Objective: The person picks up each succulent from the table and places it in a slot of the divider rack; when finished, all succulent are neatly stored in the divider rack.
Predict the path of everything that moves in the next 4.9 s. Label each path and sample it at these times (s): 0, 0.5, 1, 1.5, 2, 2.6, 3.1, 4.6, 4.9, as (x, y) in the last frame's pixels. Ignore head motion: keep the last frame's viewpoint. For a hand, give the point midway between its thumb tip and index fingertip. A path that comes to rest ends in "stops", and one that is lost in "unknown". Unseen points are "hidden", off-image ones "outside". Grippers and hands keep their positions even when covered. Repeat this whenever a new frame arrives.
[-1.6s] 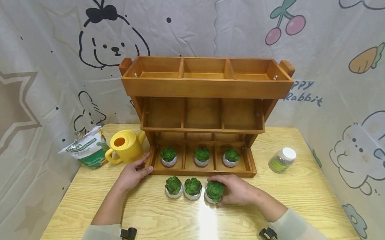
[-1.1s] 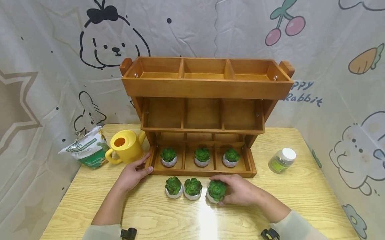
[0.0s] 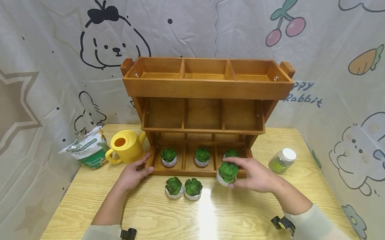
green succulent in white pot: (227, 173) (231, 164) (234, 152) (238, 140) (242, 127) (243, 117) (240, 120) stops
right hand: (224, 171) (228, 163) (232, 151) (235, 139) (240, 127) (241, 118) (238, 120) (240, 119) (238, 122)

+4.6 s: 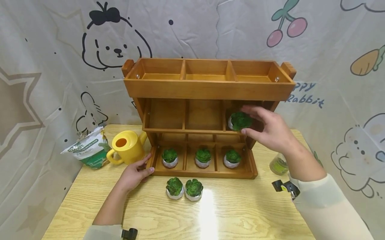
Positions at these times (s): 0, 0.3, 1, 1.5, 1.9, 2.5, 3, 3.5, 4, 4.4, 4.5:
right hand: (241, 120) (239, 123) (227, 134) (218, 142) (213, 148) (206, 157) (201, 164) (197, 171) (194, 179) (192, 184) (191, 184)

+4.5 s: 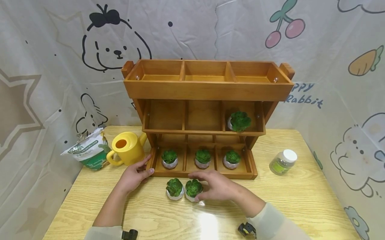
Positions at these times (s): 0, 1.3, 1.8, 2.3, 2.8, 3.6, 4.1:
green succulent in white pot: (193, 191) (194, 190) (195, 190) (196, 188) (199, 183) (202, 174) (201, 169)
right hand: (191, 185) (190, 188) (191, 188) (193, 186) (195, 182) (196, 173) (196, 167)

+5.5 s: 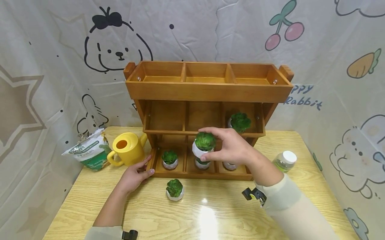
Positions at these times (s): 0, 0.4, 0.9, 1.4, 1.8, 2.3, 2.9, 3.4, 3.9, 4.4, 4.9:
green succulent in white pot: (204, 145) (204, 137) (203, 129) (203, 123) stops
right hand: (199, 144) (198, 137) (199, 130) (198, 123) (197, 120) (197, 121) (197, 122) (197, 122) (198, 120) (198, 123) (192, 135)

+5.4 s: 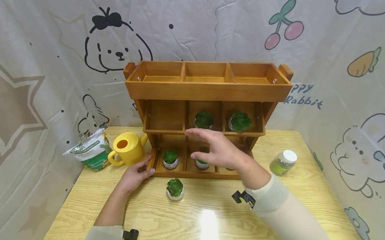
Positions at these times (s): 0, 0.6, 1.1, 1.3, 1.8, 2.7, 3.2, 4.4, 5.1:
green succulent in white pot: (175, 189) (175, 189) (175, 189) (175, 189) (175, 189) (175, 189) (175, 189) (176, 186) (177, 173)
right hand: (188, 144) (184, 155) (181, 166) (181, 169) (179, 179) (173, 187) (172, 187) (174, 183) (174, 171)

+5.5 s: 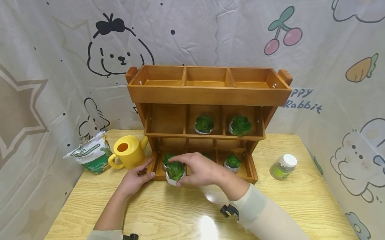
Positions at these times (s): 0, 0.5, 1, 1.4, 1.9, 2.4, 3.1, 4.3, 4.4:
green succulent in white pot: (176, 173) (172, 165) (167, 155) (164, 146) (162, 135) (162, 128) (164, 124) stops
right hand: (173, 170) (170, 163) (165, 153) (163, 143) (161, 134) (160, 126) (163, 122) (165, 125) (165, 125)

